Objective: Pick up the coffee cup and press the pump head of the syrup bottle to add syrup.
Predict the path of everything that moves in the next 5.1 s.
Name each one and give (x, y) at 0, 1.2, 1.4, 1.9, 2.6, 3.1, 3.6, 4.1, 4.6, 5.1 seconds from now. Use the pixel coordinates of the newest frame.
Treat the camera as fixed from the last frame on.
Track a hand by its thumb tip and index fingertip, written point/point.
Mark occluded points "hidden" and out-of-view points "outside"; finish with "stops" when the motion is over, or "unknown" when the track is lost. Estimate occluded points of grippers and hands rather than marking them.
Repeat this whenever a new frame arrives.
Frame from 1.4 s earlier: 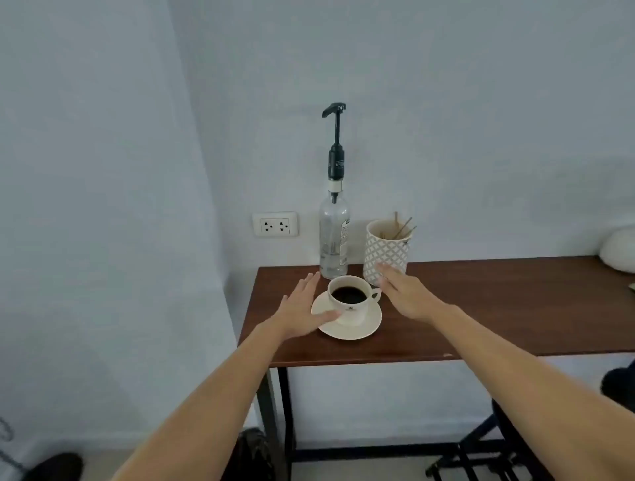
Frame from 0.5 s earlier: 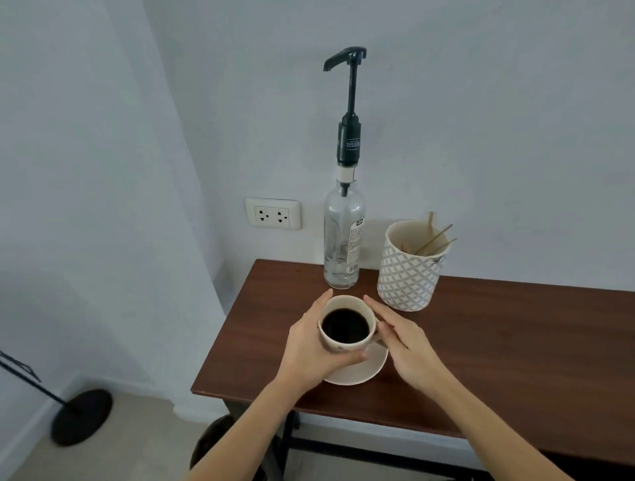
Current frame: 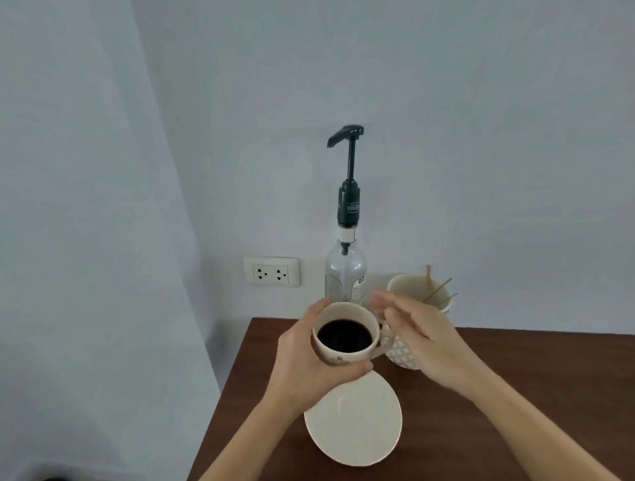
white coffee cup: (346, 336) (320, 182) (319, 179) stops
dark green syrup pump head: (346, 134) (337, 114) (336, 115) (337, 119) (338, 121) (339, 124) (338, 125) (337, 118) (337, 121) (337, 123)
left hand: (370, 374)/(337, 303) (340, 187)/(302, 140) (346, 183)/(304, 137) (343, 175)/(306, 134) stops
right hand: (385, 311)/(367, 293) (347, 101)/(335, 119) (350, 102)/(339, 117) (352, 107)/(342, 121) (354, 111)/(342, 124) (354, 114)/(342, 127) (355, 115)/(341, 127) (358, 100)/(343, 118) (358, 105)/(342, 119) (357, 110)/(342, 122)

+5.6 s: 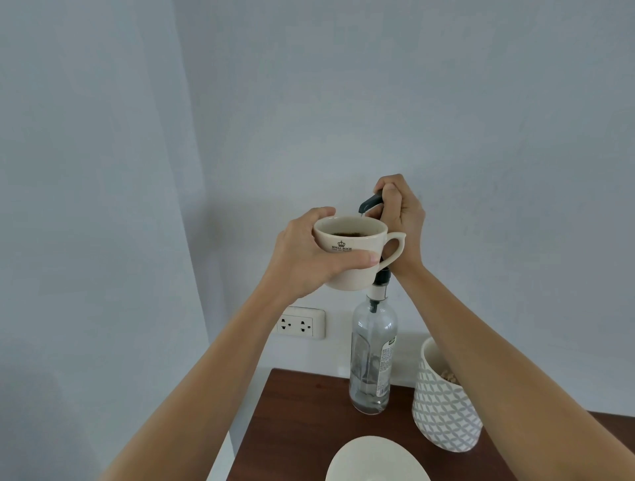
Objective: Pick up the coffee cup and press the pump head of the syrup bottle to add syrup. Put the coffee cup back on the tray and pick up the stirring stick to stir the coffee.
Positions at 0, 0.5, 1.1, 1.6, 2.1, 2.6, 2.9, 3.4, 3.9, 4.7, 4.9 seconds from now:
white coffee cup: (351, 252) (351, 252) (352, 254) (351, 252) (350, 252) (350, 253) (351, 253) (352, 246) (352, 273) (389, 456) (387, 475)
left hand: (379, 259)/(338, 208) (379, 260)/(338, 209) (381, 262)/(338, 212) (380, 260)/(337, 210) (379, 260)/(337, 211) (378, 260)/(336, 211) (379, 261)/(337, 211) (383, 255)/(337, 204) (386, 290)/(339, 229) outside/(390, 423) outside/(382, 429)
right hand: (391, 190)/(377, 202) (390, 193)/(378, 204) (391, 189)/(377, 199) (391, 190)/(377, 200) (391, 193)/(377, 202) (389, 196)/(375, 203) (389, 195)/(375, 204) (391, 176)/(377, 175) (410, 239)/(393, 225) (429, 447)/(408, 418) (428, 466)/(406, 438)

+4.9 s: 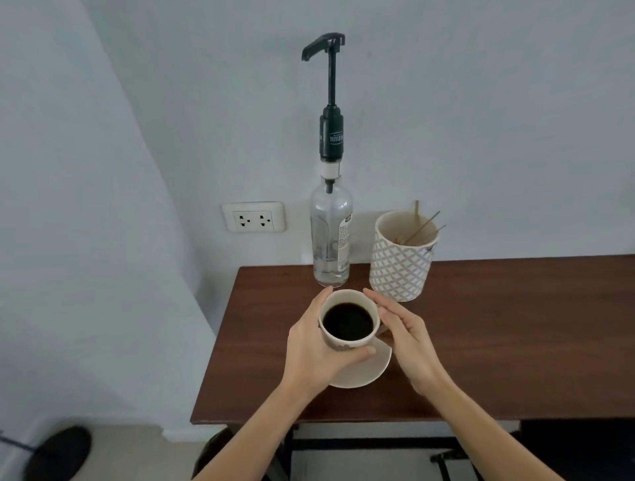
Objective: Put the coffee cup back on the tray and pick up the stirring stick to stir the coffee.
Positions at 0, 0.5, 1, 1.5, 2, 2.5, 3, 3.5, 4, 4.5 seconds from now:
wooden stirring stick: hidden hidden hidden (422, 227) (438, 169) (373, 295) (360, 290) (366, 287) (369, 290) (381, 284)
left hand: (377, 353)/(343, 288) (381, 353)/(331, 280) (369, 368)/(321, 298) (369, 362)/(326, 296) (367, 362)/(325, 296) (360, 353)/(325, 298) (355, 347)/(324, 300) stops
right hand: (381, 309)/(363, 292) (377, 315)/(364, 295) (395, 251)/(405, 233) (408, 223)/(410, 225) (448, 141)/(446, 137) (375, 281)/(376, 278) (349, 296)/(348, 302) (357, 291)/(359, 295) (362, 295)/(361, 299) (369, 289)/(371, 297)

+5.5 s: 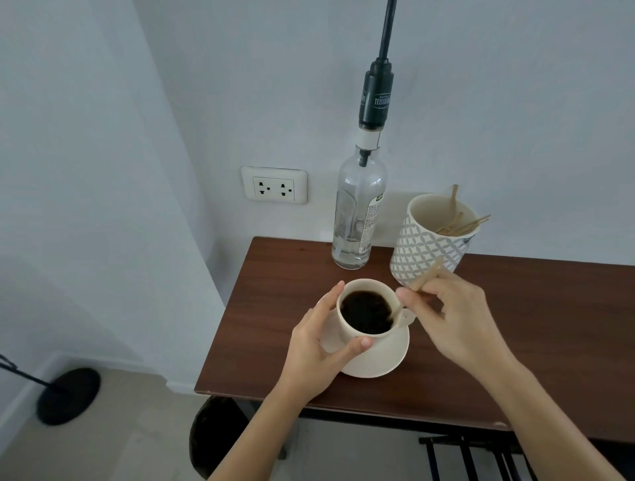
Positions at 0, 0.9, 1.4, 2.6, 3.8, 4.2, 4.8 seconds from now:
wooden stirring stick: (415, 289) (417, 286) (412, 296) (421, 291) (419, 286) (408, 278) (411, 298)
right hand: (400, 293)/(402, 304) (401, 292)/(403, 302) (395, 299)/(394, 308) (404, 293)/(400, 299) (403, 288)/(403, 293) (393, 280)/(394, 286) (396, 297)/(393, 308)

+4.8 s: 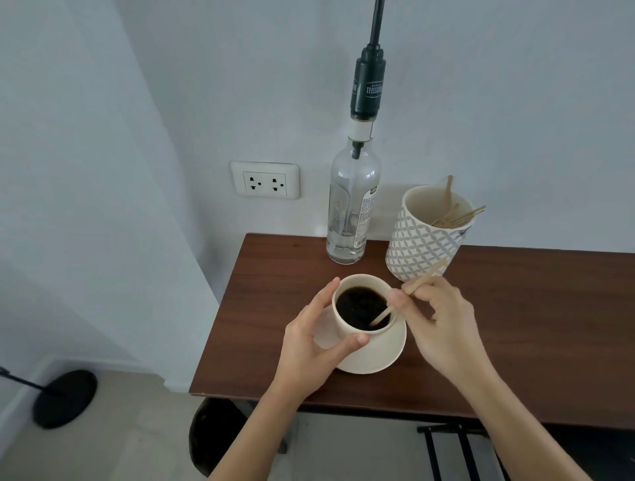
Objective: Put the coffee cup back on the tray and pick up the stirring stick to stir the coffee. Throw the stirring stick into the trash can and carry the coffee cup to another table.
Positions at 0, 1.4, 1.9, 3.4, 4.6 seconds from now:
wooden stirring stick: (408, 293) (404, 272) (410, 274) (449, 273) (190, 380)
left hand: (369, 335)/(341, 279) (370, 337)/(341, 279) (370, 335)/(343, 280) (369, 334)/(336, 278) (153, 310)/(144, 282)
right hand: (392, 292)/(389, 304) (392, 270)/(387, 281) (403, 266)/(397, 278) (433, 269)/(421, 280) (188, 381)/(189, 379)

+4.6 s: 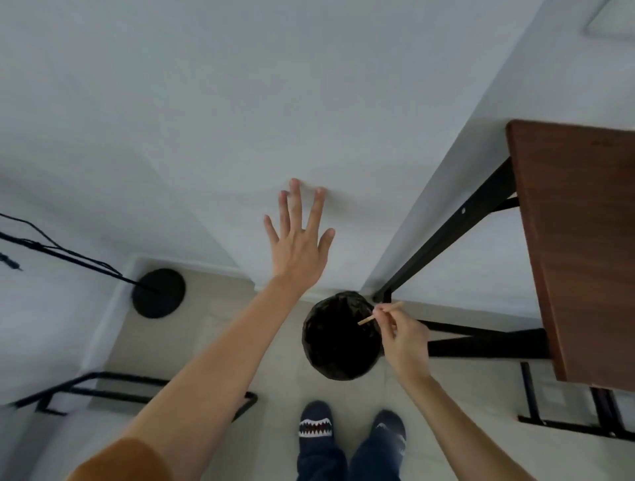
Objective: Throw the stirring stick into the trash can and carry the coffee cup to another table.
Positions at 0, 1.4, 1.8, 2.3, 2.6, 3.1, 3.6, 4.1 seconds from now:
left hand: (329, 227)/(314, 189) outside outside outside outside outside outside outside
right hand: (378, 314)/(376, 312) outside outside outside outside outside outside outside

